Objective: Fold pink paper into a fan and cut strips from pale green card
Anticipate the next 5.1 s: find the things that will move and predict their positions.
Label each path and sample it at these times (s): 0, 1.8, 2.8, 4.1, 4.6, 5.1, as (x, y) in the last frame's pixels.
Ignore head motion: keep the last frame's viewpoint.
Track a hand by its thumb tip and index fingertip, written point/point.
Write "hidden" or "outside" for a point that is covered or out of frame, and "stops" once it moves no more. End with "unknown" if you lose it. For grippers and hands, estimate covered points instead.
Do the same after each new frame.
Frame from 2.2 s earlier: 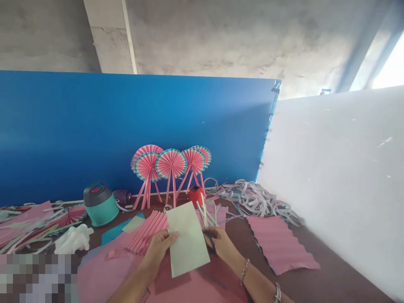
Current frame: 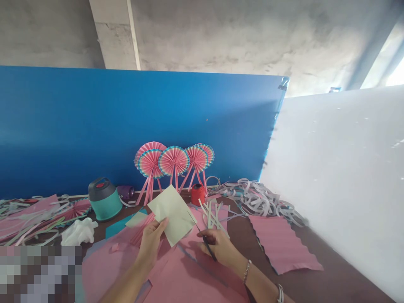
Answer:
pale green card: (172, 215) (171, 215) (173, 216) (179, 220) (179, 221) (181, 223)
left hand: (170, 217)/(174, 215) (168, 218)/(173, 214) (170, 219)/(176, 217) (175, 223)/(181, 225) (176, 223)/(181, 226) (177, 225)/(182, 228)

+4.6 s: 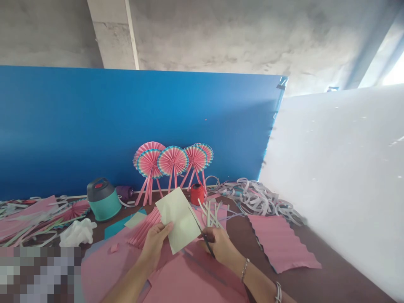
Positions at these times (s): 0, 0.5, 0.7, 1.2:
right hand: (198, 244)/(198, 242) (200, 246)/(195, 240) (202, 248)/(196, 235) (206, 245)/(200, 229)

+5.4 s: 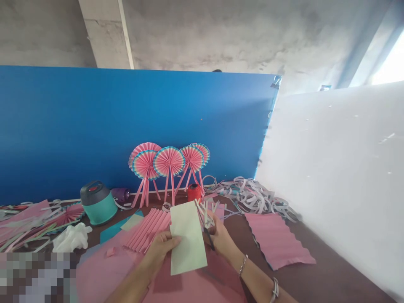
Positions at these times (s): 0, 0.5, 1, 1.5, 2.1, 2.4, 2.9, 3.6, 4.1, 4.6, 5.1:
pale green card: (188, 237) (163, 220) stops
dark-handled scissors: (207, 233) (220, 217) stops
pale green paper strip: hidden hidden hidden hidden hidden hidden (177, 246) (179, 267) (177, 266) (178, 272) (178, 273)
pink sheet with a taped edge: (189, 286) (189, 286) (196, 282) (197, 294) (189, 299) stops
left hand: (183, 236)/(188, 238) (154, 220)/(143, 208) (192, 295)/(203, 288) outside (170, 246)/(178, 242) (169, 244)/(175, 239) (170, 242)/(171, 247) (161, 259)/(167, 253) (162, 262)/(162, 275) (159, 272)/(158, 282) (158, 273)/(158, 283)
right hand: (200, 234)/(204, 213) (224, 222)/(224, 218) (220, 219)/(215, 218) (203, 222)/(202, 225) (202, 227)/(198, 229) (201, 224)/(198, 226) (187, 251)/(181, 251) (190, 262)/(192, 268) (190, 261)/(194, 267) (199, 261)/(204, 268) (199, 262)/(203, 268)

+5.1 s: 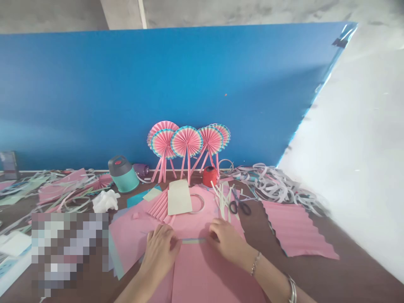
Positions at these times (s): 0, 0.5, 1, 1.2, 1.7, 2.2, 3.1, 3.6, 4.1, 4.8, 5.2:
pale green paper strip: (192, 242) (192, 241) (192, 241) (198, 241) (198, 240) (198, 240) (197, 241) (179, 238) stops
left hand: (175, 239)/(175, 246) (174, 239)/(175, 246) (169, 241)/(178, 238) (189, 256)/(202, 249) (200, 261)/(207, 248) (201, 262)/(208, 247) (199, 266)/(212, 249) (194, 262)/(210, 249) (196, 253)/(211, 238) (214, 253)/(217, 235) (215, 254)/(216, 236)
right hand: (211, 237)/(216, 242) (212, 236)/(215, 241) (213, 236)/(213, 242) (211, 237)/(212, 242) (212, 236)/(218, 241) (220, 238)/(225, 242) (222, 237)/(226, 242) (230, 230)/(234, 236) (234, 211)/(232, 216) (226, 207)/(220, 208) (221, 205)/(218, 206)

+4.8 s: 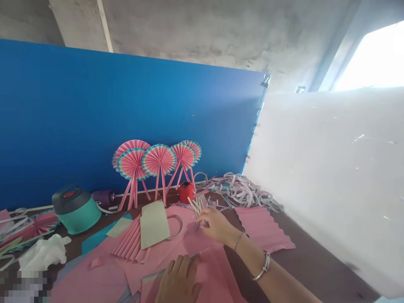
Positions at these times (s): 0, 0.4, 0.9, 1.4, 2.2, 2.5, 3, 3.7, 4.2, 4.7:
lavender paper strip: hidden hidden (192, 208) (201, 214) (199, 250) (202, 249) (203, 248) stops
left hand: (197, 281)/(199, 257) (198, 282)/(197, 258) (197, 282)/(198, 264) (195, 282)/(199, 272) (192, 276)/(200, 268) (194, 275)/(201, 256) (194, 274)/(200, 263) (193, 277)/(198, 270) (191, 276)/(199, 267) (191, 275)/(199, 258)
right hand: (205, 223)/(199, 225) (200, 222)/(197, 223) (197, 211)/(195, 214) (209, 210)/(204, 211) (211, 249)/(201, 245) (211, 250)/(201, 244) (213, 250)/(201, 243) (213, 249)/(202, 243) (211, 249)/(205, 242) (215, 247)/(212, 249)

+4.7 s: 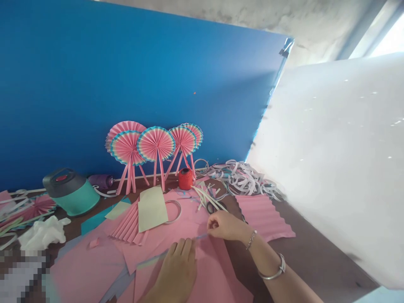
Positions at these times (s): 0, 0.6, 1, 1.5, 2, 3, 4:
left hand: (187, 257)/(196, 242) (188, 259)/(195, 241) (190, 258)/(195, 241) (191, 260)/(196, 240) (185, 262)/(195, 250) (190, 259)/(194, 245) (189, 258)/(194, 246)
right hand: (212, 233)/(209, 235) (211, 232)/(208, 236) (211, 229)/(213, 234) (226, 199)/(221, 190) (213, 198)/(210, 199) (220, 188)/(216, 187) (219, 189)/(218, 191)

